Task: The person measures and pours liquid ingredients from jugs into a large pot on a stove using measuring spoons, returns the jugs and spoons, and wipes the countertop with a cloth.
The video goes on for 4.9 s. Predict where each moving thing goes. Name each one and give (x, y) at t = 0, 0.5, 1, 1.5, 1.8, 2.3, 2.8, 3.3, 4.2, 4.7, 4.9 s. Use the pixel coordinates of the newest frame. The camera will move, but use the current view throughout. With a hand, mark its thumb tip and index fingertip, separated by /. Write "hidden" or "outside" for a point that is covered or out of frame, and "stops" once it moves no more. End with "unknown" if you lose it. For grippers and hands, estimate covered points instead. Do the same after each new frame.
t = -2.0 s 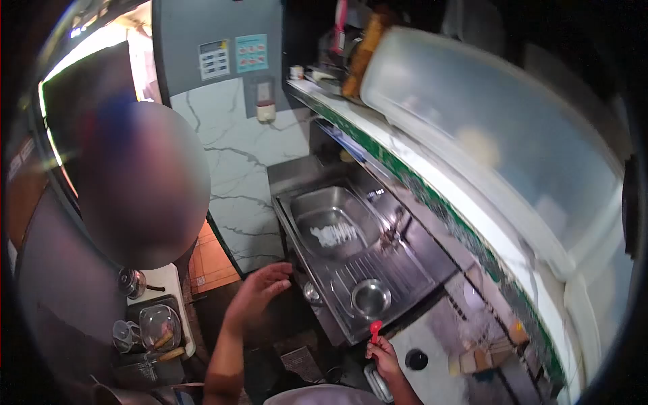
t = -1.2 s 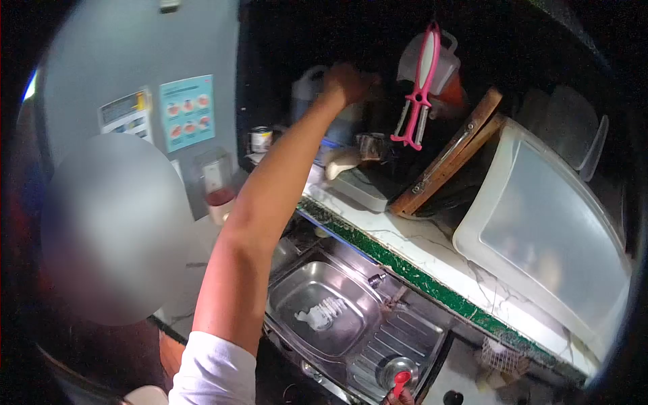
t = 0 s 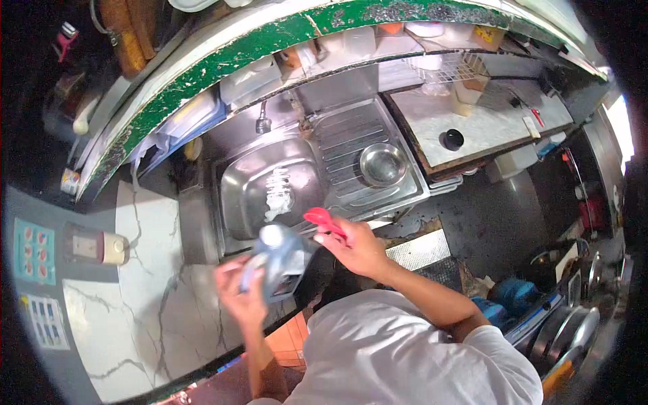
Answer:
red measuring spoon: (324, 221) (318, 190) (321, 180) (343, 172) (408, 181) (425, 206) (468, 372) outside outside stops
plastic sauce jug with black and white label: (278, 265) (313, 210) (309, 202) (320, 205) (320, 207) (333, 214) (441, 288) (520, 395) outside stops
white jug cap: (270, 236) hidden hidden hidden (404, 188) (414, 190) hidden hidden hidden hidden hidden
left hand: (259, 270)/(246, 268) (317, 219)/(305, 219) (312, 205)/(305, 201) (316, 211)/(304, 205) (312, 208)/(302, 203) (325, 217)/(312, 211) (434, 284)/(432, 269) (533, 400)/(540, 387) outside outside unknown
right hand: (319, 239)/(329, 233) (327, 204)/(336, 197) (332, 201)/(340, 197) (352, 195)/(355, 181) (410, 195)/(415, 190) (421, 216)/(427, 217) (455, 386)/(460, 379) outside outside stops

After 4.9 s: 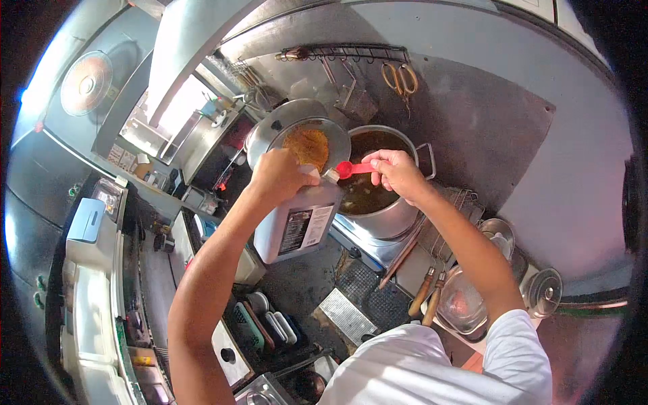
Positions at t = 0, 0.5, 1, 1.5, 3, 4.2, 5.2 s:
red measuring spoon: (352, 169) (355, 170) (355, 170) (356, 168) (374, 166) (364, 169) (364, 166)
right hand: (373, 162)/(364, 164) (374, 162)/(365, 165) (375, 161)/(365, 164) (376, 160)/(367, 164) (397, 173)/(386, 164) (385, 162)/(376, 164) (385, 159)/(376, 161)

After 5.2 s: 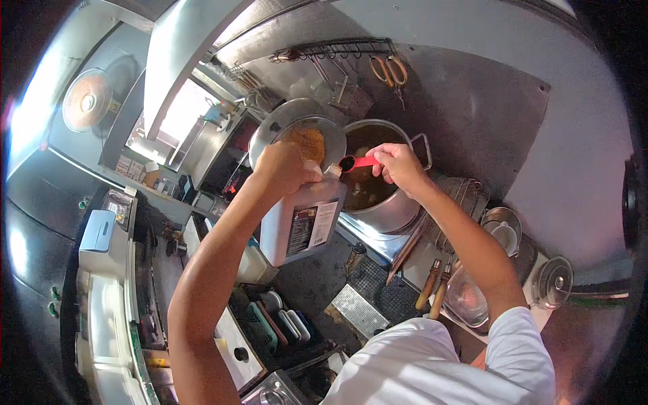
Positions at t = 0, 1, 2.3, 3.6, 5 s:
red measuring spoon: (356, 162) (362, 156) hidden hidden (395, 174)
plastic sauce jug with black and white label: (302, 218) (304, 216) (283, 357) outside outside
left hand: (319, 178)/(291, 172) (308, 178)/(281, 175) (261, 380)/(259, 382) outside outside
right hand: (377, 154)/(368, 156) (380, 148)/(372, 151) (388, 165)/(390, 151) (383, 170)/(389, 158) (419, 172)/(417, 155)

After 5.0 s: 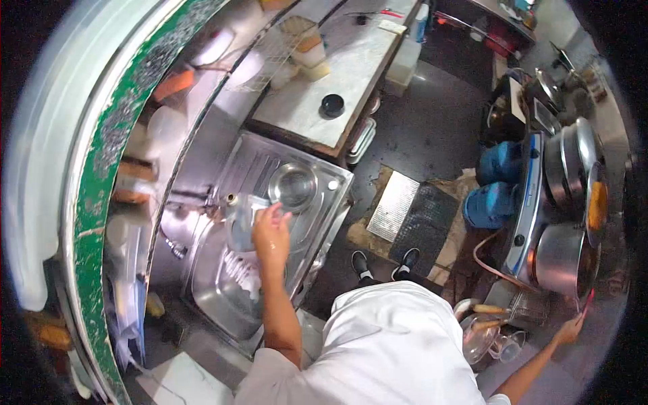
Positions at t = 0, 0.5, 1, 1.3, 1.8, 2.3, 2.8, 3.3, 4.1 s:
red measuring spoon: (588, 304) (592, 306) (603, 304) (469, 179) (300, 203) (292, 201) stops
white jug cap: (332, 185) (285, 188) (227, 192) (230, 196) (232, 198) (232, 199) (231, 198) (234, 202) hidden
small black cup: (331, 105) (331, 105) (331, 105) (331, 105) (331, 105) (331, 105) (325, 107) (290, 180) (293, 181)
left hand: (289, 213)/(281, 203) (336, 188)/(339, 183) (231, 194)/(225, 185) (232, 197)/(225, 192) (231, 200)/(228, 191) (232, 201)/(226, 193) (233, 194)/(224, 188) (235, 227)/(225, 235) unknown
right hand: (582, 313)/(587, 308) (584, 316)/(590, 310) (596, 314)/(598, 308) (485, 215)/(482, 204) (313, 204)/(315, 201) (348, 158)/(349, 146) (328, 114)/(329, 112) (299, 183)/(293, 179) (295, 269)/(286, 266)

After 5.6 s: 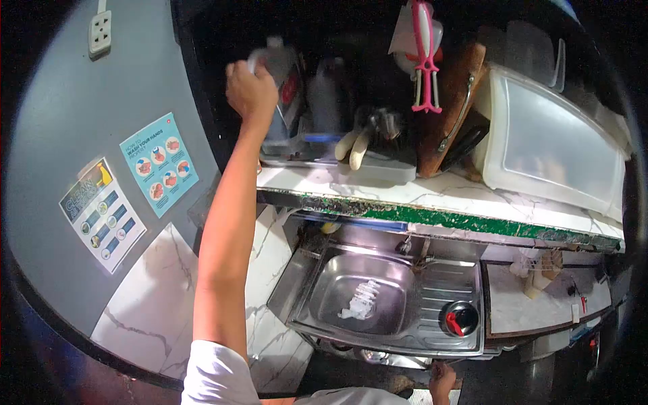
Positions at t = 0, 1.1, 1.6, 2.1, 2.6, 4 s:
translucent jug with red label: (279, 89) (403, 345) (409, 345) (424, 339) stops
small whitish screw cap: (274, 42) hidden hidden hidden hidden (508, 324)
left hand: (262, 62)/(250, 68) (407, 334)/(403, 329) (412, 333)/(408, 326) (424, 336)/(416, 332) (423, 333)/(414, 329) (416, 331)/(412, 325)
right hand: (435, 369)/(435, 368) (427, 333)/(432, 329) (429, 334)/(432, 326) (435, 329)/(443, 320) (442, 328)/(443, 315) (503, 330)/(507, 326)

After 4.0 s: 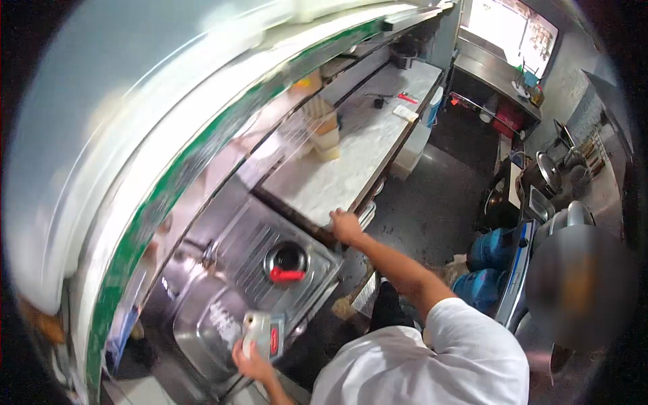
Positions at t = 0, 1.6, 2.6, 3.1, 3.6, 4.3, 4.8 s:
translucent jug with red label: (263, 336) hidden (381, 255) (448, 169) (453, 169) (470, 144) (463, 185)
metal measuring spoon: hidden (457, 208) (457, 208) (457, 208) (456, 208) (468, 211) (489, 218)
left hand: (251, 344)/(243, 342) (348, 179)/(336, 181) (373, 254)/(360, 257) (446, 162)/(441, 161) (453, 159)/(450, 162) (468, 139)/(463, 139) (463, 173)/(460, 166)
right hand: (334, 226)/(335, 218) (429, 115)/(428, 116) (451, 214)/(452, 217) (463, 205)/(465, 207) (457, 204)/(461, 205) (481, 185)/(479, 186) (501, 223)/(501, 217)

